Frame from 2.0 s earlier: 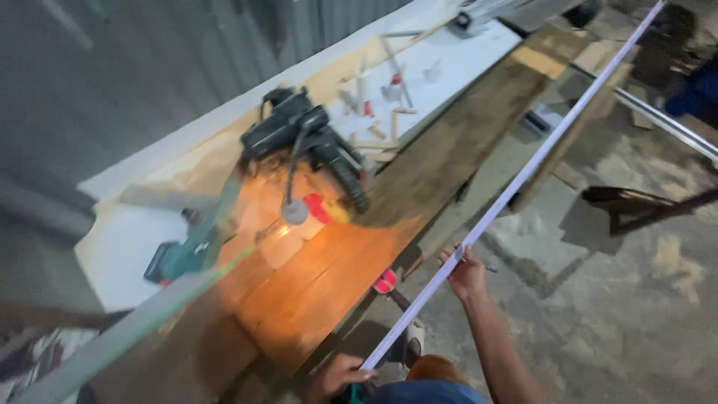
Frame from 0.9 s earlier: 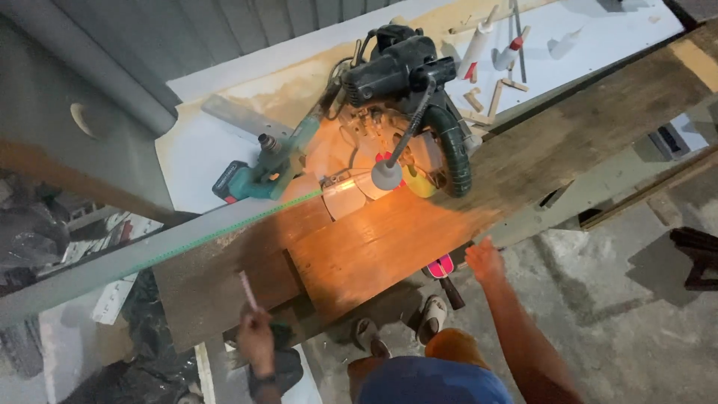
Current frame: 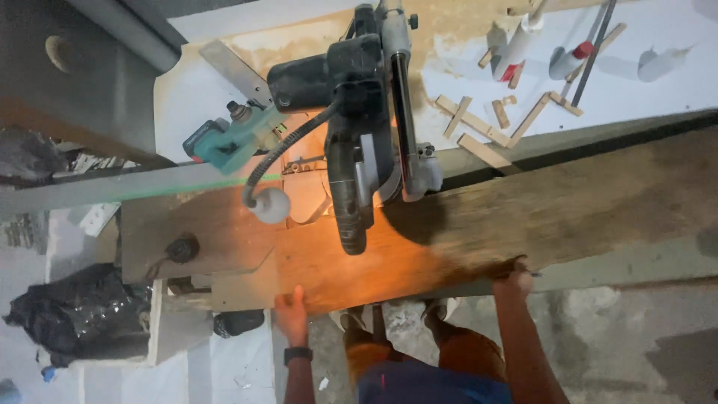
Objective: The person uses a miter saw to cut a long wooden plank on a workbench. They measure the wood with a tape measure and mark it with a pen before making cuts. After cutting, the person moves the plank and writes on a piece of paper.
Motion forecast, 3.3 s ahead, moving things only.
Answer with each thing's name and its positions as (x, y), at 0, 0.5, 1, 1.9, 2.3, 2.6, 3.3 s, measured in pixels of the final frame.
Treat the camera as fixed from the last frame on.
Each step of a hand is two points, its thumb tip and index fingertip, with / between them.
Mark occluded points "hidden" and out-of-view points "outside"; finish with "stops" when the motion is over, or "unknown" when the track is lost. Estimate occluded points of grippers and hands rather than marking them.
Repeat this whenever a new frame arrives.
long wooden plank: (505, 224) (513, 205) (513, 199) (527, 194) (527, 193) (528, 197) (537, 196)
blue and white pen: (524, 274) (568, 253) (588, 239) (632, 232) (627, 224) (624, 231) (629, 228)
left hand: (297, 286)/(290, 297) (352, 253)/(339, 253) (371, 239)/(366, 249) (387, 254)/(356, 241) (390, 252)/(360, 239) stops
right hand: (521, 260)/(519, 259) (569, 238)/(561, 244) (579, 218)/(582, 222) (633, 211)/(620, 205) (633, 211)/(620, 209) (629, 213)/(623, 214) (606, 215)/(622, 223)

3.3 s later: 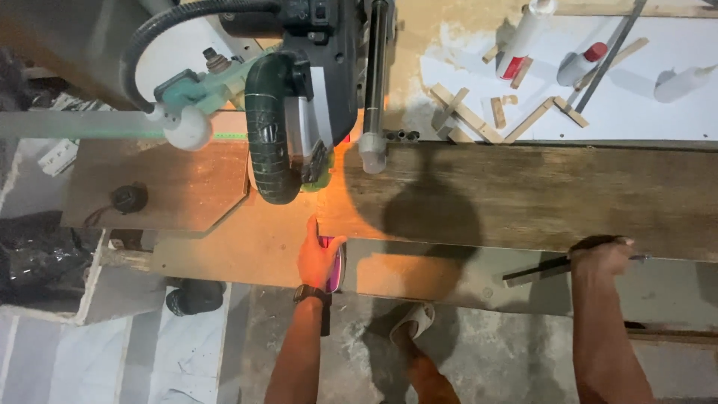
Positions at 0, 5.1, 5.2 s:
blue and white pen: (623, 258) (611, 259) (539, 250)
right hand: (598, 239)/(616, 252) (626, 265)/(640, 251) (544, 247)/(560, 228)

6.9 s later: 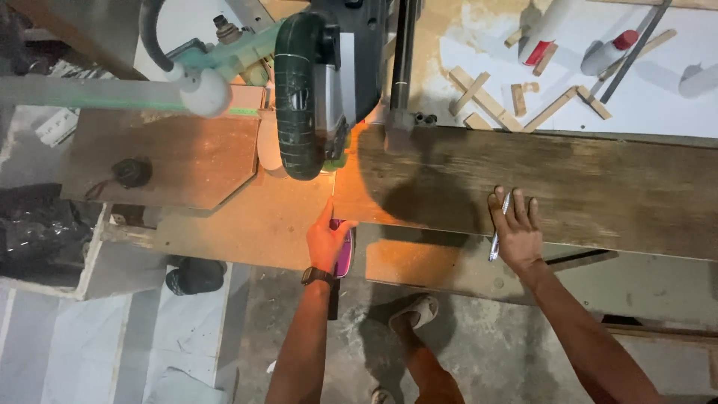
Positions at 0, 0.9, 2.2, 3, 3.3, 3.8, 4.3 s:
blue and white pen: (499, 227) (493, 228) hidden hidden hidden hidden (514, 221)
left hand: (359, 223)/(331, 199) (346, 210)/(332, 187) (340, 207)/(328, 181) (340, 207)/(327, 182) (342, 208)/(330, 183) (341, 206)/(328, 183) (348, 210)/(331, 185)
right hand: (502, 218)/(491, 196) (497, 221)/(486, 197) (665, 232)/(666, 223) (670, 228)/(673, 213) (671, 229)/(671, 212) (663, 228)/(662, 223) (505, 243)/(501, 189)

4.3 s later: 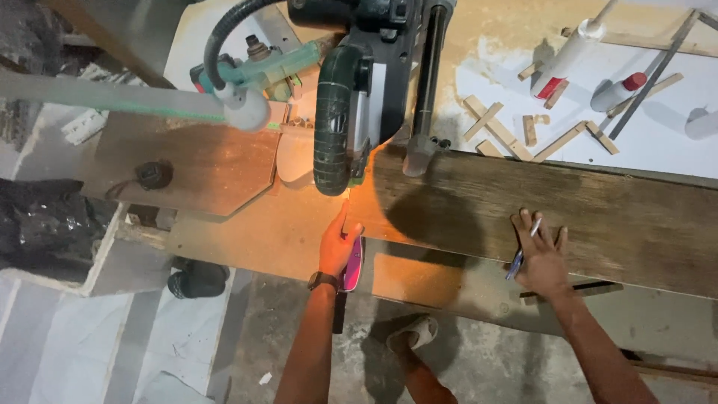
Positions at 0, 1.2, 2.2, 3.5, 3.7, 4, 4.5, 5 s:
black miter saw: (365, 67) (365, 67) (349, 122) (339, 182) (339, 187) (336, 199) (336, 201) (342, 172)
left hand: (361, 226)/(346, 200) (353, 238)/(331, 214) (344, 195)/(329, 145) (329, 302)/(318, 272) (329, 303)/(316, 277) (328, 313)/(311, 299) (329, 309)/(311, 300) (336, 280)/(316, 267)
right hand: (514, 268)/(513, 214) (515, 252)/(515, 212) (521, 250)/(513, 214) stops

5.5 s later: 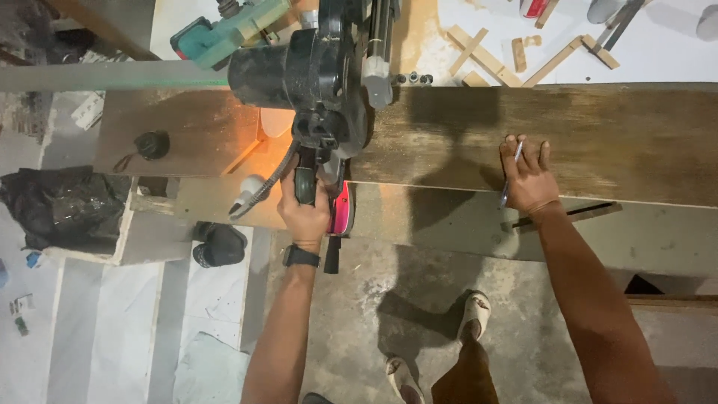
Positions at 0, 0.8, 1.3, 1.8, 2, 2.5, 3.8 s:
long wooden plank: (534, 141) (534, 141) (534, 141) (534, 141) (534, 141) (534, 141) (574, 143)
black miter saw: (321, 81) (321, 48) (324, 35) (319, 17) (316, 2) outside (352, 2)
left hand: (318, 180)/(296, 166) (323, 139)/(300, 119) (324, 125)/(302, 101) (319, 117)/(298, 71) (313, 103)/(294, 53) (298, 16)/outside (330, 169)/(328, 176)
right hand: (511, 175)/(502, 145) (512, 175)/(500, 144) (510, 176)/(499, 143) (508, 178)/(499, 144) (508, 171)/(500, 142) (505, 170)/(502, 137) (500, 189)/(505, 129)

